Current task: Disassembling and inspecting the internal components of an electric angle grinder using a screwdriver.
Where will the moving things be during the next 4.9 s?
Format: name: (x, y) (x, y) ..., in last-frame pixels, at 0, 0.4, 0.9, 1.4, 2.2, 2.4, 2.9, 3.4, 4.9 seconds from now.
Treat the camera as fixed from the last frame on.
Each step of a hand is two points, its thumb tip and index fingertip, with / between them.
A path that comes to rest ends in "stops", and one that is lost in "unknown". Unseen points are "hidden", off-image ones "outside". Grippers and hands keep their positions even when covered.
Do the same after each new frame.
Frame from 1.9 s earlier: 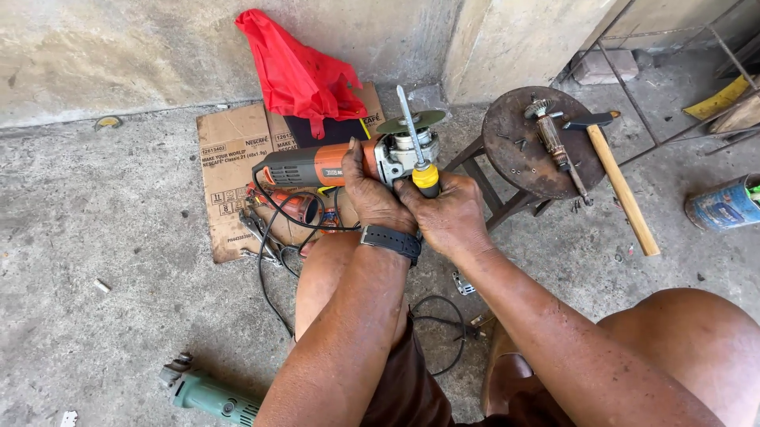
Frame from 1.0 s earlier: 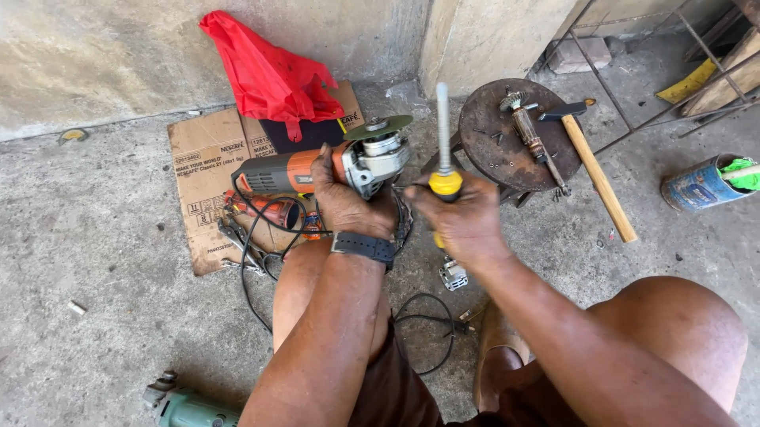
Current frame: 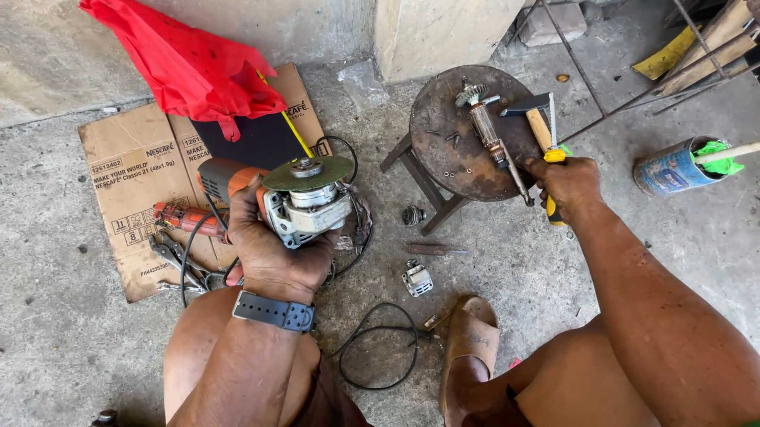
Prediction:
orange and grey angle grinder: (271, 193) (260, 200) (246, 211) (247, 206) (237, 192) (234, 197) (222, 196) (214, 193) (214, 198)
yellow and black screwdriver: (555, 158) (533, 183) (378, 305) (379, 296) (398, 291) (392, 288) (392, 270) (384, 262) (376, 229)
left hand: (260, 170)/(281, 171) (231, 187)/(258, 167) (205, 198)/(247, 178) (213, 192)/(248, 179) (230, 203)/(267, 180) (238, 203)/(265, 185) (220, 197)/(241, 182) (210, 196)/(233, 177) (204, 188)/(229, 170)
right hand: (537, 161)/(547, 174) (532, 224)/(528, 188) (395, 346)/(389, 301) (399, 335)/(394, 290) (427, 331)/(412, 290) (433, 325)/(414, 287) (426, 292)/(418, 282) (427, 285)/(416, 264) (440, 250)/(429, 213)

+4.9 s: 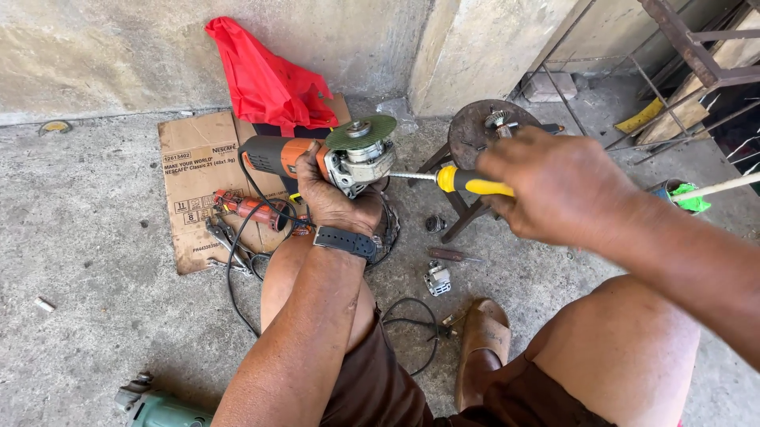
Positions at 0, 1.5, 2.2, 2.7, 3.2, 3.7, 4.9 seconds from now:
orange and grey angle grinder: (315, 158) (325, 162) (469, 186) (478, 220) (446, 234) (458, 242) (354, 167)
yellow and black screwdriver: (449, 179) (456, 182) (551, 177) (502, 203) (474, 211) (480, 212) (488, 231)
left hand: (312, 147)/(328, 139) (320, 148)/(336, 141) (491, 232)/(466, 189) (509, 247)/(464, 232) (548, 303)/(537, 285) (530, 393)/(521, 377) (335, 152)/(363, 143)
right hand: (498, 193)/(490, 168) (483, 194)/(511, 164) (530, 208)/(521, 196) (484, 220)/(481, 212) (463, 231)/(458, 229) (468, 229)/(464, 224) (510, 270)/(505, 231)

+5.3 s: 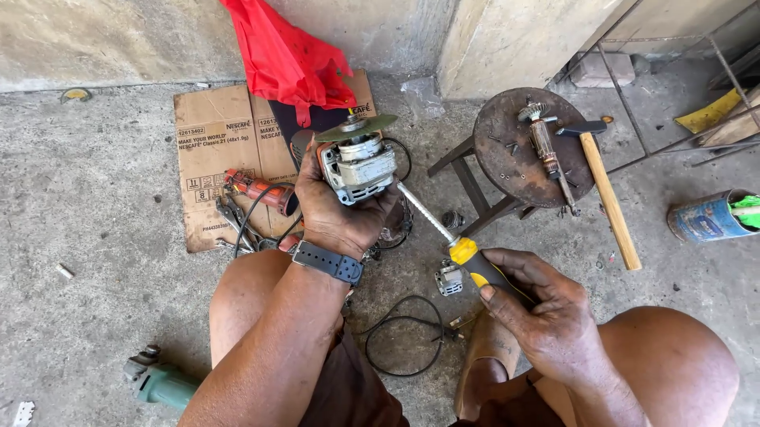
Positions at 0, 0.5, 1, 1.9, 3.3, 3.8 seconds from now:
orange and grey angle grinder: (341, 160) (343, 161) (338, 158) (331, 164) (339, 167) (378, 170)
yellow and black screwdriver: (464, 251) (459, 250) (469, 233) (472, 204) (516, 188) (458, 171)
left hand: (313, 140)/(355, 133) (319, 139)/(348, 134) (327, 143)/(355, 142) (326, 145)/(346, 149) (333, 146)/(353, 148) (365, 129)/(388, 142)
right hand: (487, 300)/(489, 259) (485, 295)/(482, 258) (507, 262)/(518, 242) (510, 221)/(542, 197) (509, 208)/(521, 176) (425, 189)/(437, 183)

